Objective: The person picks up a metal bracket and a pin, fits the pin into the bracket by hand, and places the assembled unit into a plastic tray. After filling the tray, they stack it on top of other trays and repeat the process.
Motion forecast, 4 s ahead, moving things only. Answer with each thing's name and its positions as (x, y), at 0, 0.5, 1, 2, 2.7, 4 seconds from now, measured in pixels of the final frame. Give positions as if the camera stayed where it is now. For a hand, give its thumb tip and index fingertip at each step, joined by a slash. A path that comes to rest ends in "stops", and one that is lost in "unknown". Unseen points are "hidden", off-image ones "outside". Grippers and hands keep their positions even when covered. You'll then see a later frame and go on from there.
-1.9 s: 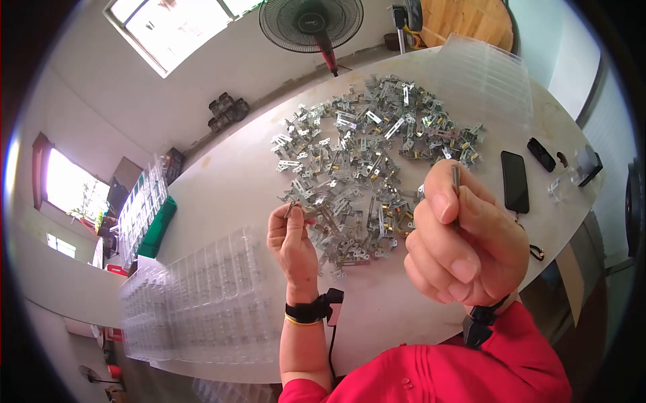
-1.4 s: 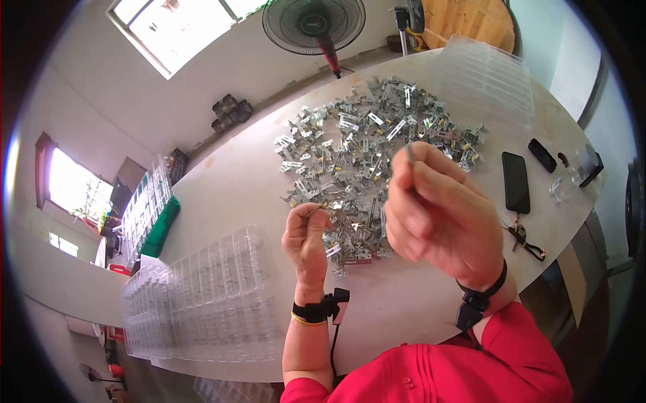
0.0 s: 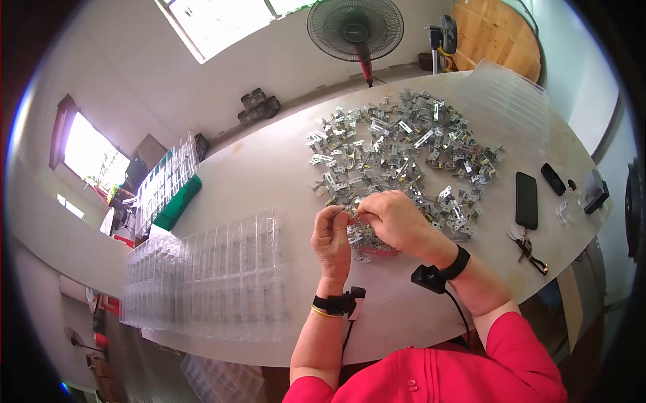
thin metal pin: (355, 216) (378, 180) (365, 180) (360, 196) (372, 180) (370, 184)
slotted metal bracket: (350, 215) (343, 212) (331, 209) (359, 209) (342, 210) (361, 216)
left hand: (342, 214)/(341, 209) (341, 216)/(339, 210) (326, 213)/(328, 207) (355, 217)/(355, 212) (333, 213)/(336, 207) (355, 219)/(356, 212)
right hand: (366, 217)/(363, 213) (383, 180)/(383, 183) (377, 189)/(378, 186) (367, 198)/(367, 195) (379, 181)/(380, 179) (376, 187)/(376, 184)

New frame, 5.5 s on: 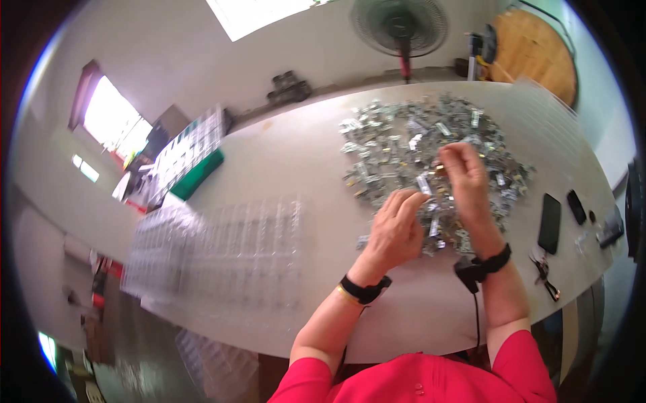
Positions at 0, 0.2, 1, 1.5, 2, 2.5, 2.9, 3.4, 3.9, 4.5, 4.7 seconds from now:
thin metal pin: hidden hidden (408, 171) (407, 177) (408, 184) (414, 189) (410, 189) (429, 162) (415, 182) (418, 187) (419, 189)
slotted metal bracket: (428, 199) (408, 198) (404, 204) (394, 193) (397, 196) (405, 195) (403, 194) (403, 200) (395, 201) (412, 195) (414, 196)
left hand: (417, 212)/(424, 194) (412, 198)/(410, 184) (396, 188)/(417, 204) (382, 184)/(400, 200) (386, 186)/(402, 204) (399, 190)/(406, 208) (405, 195)/(404, 207) (397, 190)/(407, 208) (385, 185)/(399, 203) (403, 194)/(411, 212) (410, 197)/(414, 216)
right hand: (445, 150)/(441, 152) (444, 154)/(439, 153) (419, 176)/(415, 173) (420, 182)/(420, 177) (419, 184)/(420, 182) (422, 187)/(422, 183) (421, 193)/(421, 191) (436, 170)/(437, 167) (425, 185)/(425, 184) (427, 185)/(421, 189) (425, 184)/(420, 195)

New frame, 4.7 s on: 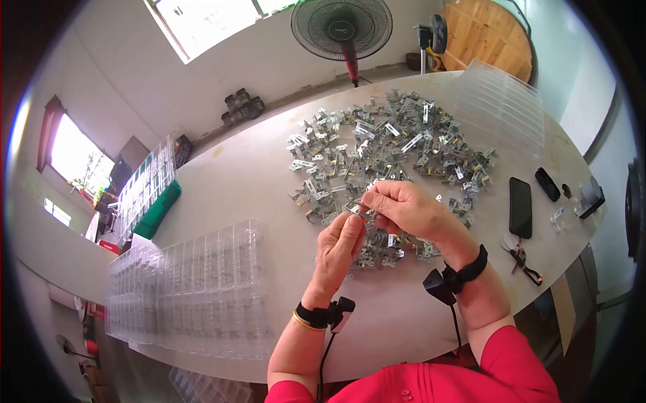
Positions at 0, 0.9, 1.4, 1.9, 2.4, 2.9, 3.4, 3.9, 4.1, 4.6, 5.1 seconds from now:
thin metal pin: (362, 205) (359, 212) (365, 187) (354, 190) (350, 207) (353, 208) (354, 206) (357, 200) (354, 203) (360, 202) (360, 208)
slotted metal bracket: (358, 212) (352, 234) (342, 200) (333, 207) (340, 209) (346, 210) (351, 210) (342, 210) (341, 210) (353, 211) (358, 211)
left hand: (354, 215)/(362, 232) (342, 209)/(363, 229) (335, 210)/(334, 185) (327, 209)/(342, 203) (337, 209)/(349, 209) (344, 214)/(346, 207) (353, 217)/(354, 208) (336, 208)/(350, 207) (336, 208)/(350, 207) (349, 215)/(351, 209) (359, 219)/(358, 210)
right hand: (368, 198)/(365, 210) (368, 213)/(372, 213) (374, 175)/(370, 184) (364, 194)/(366, 198) (361, 210)/(363, 205) (360, 212)/(358, 205) (363, 208)/(365, 203) (369, 199)/(371, 200) (368, 202)/(370, 203) (368, 202)/(365, 203) (364, 204)/(363, 207)

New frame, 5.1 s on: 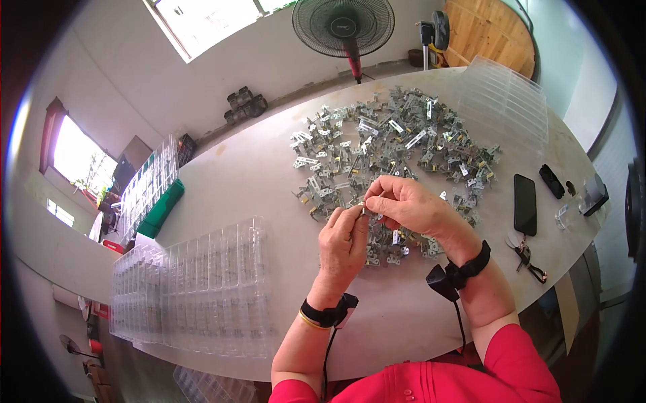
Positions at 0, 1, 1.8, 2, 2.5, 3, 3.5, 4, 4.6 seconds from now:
thin metal pin: (364, 205) hidden (373, 170) (358, 188) (349, 203) (354, 197) (360, 195) (365, 194) hidden
slotted metal bracket: (362, 209) (372, 205) (356, 180) (343, 192) (333, 201) (346, 196) (354, 201) (345, 195) (367, 201)
left hand: (363, 216)/(362, 207) (365, 215)/(358, 199) (344, 207)/(363, 207) (337, 202)/(354, 195) (327, 204)/(331, 196) (347, 209)/(340, 199) (356, 211)/(345, 200) (346, 209)/(337, 204) (372, 209)/(362, 207)
right hand: (368, 201)/(367, 204) (375, 189)/(376, 194) (383, 167)/(381, 170) (367, 188)/(366, 190) (359, 205)/(359, 203) (367, 199)/(365, 193) (368, 199)/(371, 197) (374, 195)/(375, 194) (371, 178)/(370, 180)

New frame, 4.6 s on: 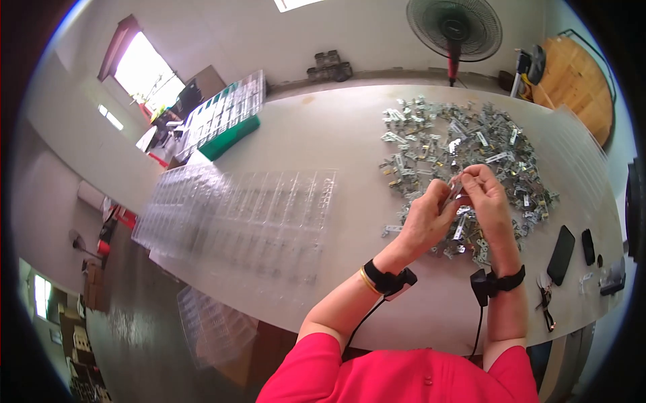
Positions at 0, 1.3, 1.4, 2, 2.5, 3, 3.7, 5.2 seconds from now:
slotted metal bracket: (453, 192) (204, 205) (198, 215) hidden hidden hidden hidden hidden
left hand: (454, 201)/(446, 196) (199, 212)/(198, 212) (194, 221)/(193, 220) (197, 234)/(195, 232) (200, 236)/(198, 234) (200, 236)/(196, 235) (196, 234)/(192, 233) (341, 233)/(327, 232)
right hand: (464, 175)/(461, 176) (397, 284)/(384, 285) (395, 284)/(384, 285) (388, 286)/(384, 285) (389, 285)/(384, 285) (392, 287)/(388, 285) stops

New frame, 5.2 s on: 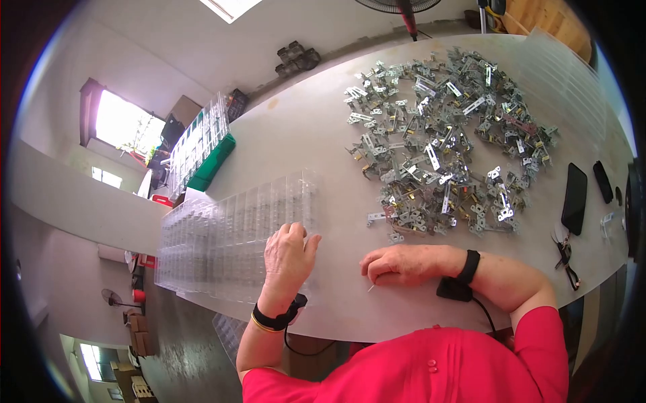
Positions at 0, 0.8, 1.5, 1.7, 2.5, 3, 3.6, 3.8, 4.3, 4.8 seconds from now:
thin metal pin: (371, 287) (465, 126) (457, 117) (452, 120) (435, 131) (429, 149) (455, 140) (450, 141) (451, 136) (442, 145)
slotted metal bracket: hidden hidden hidden hidden (402, 149) (403, 151) (431, 148) (429, 153) (432, 154) (439, 167)
left hand: (317, 238)/(305, 240) (438, 194)/(429, 179) (414, 155)/(413, 155) (401, 156)/(402, 158) (382, 152)/(385, 156) (390, 158)/(393, 160) (428, 177)/(426, 164) (436, 181)/(437, 173) (396, 175)/(385, 158) (432, 184)/(433, 168)
right hand: (381, 283)/(380, 282) (474, 143)/(466, 141) (470, 130)/(464, 129) (463, 131)/(457, 131) (443, 138)/(442, 139) (436, 150)/(433, 152) (461, 136)/(455, 136) (458, 140)/(450, 140) (459, 136)/(453, 138) (445, 149)/(441, 154)

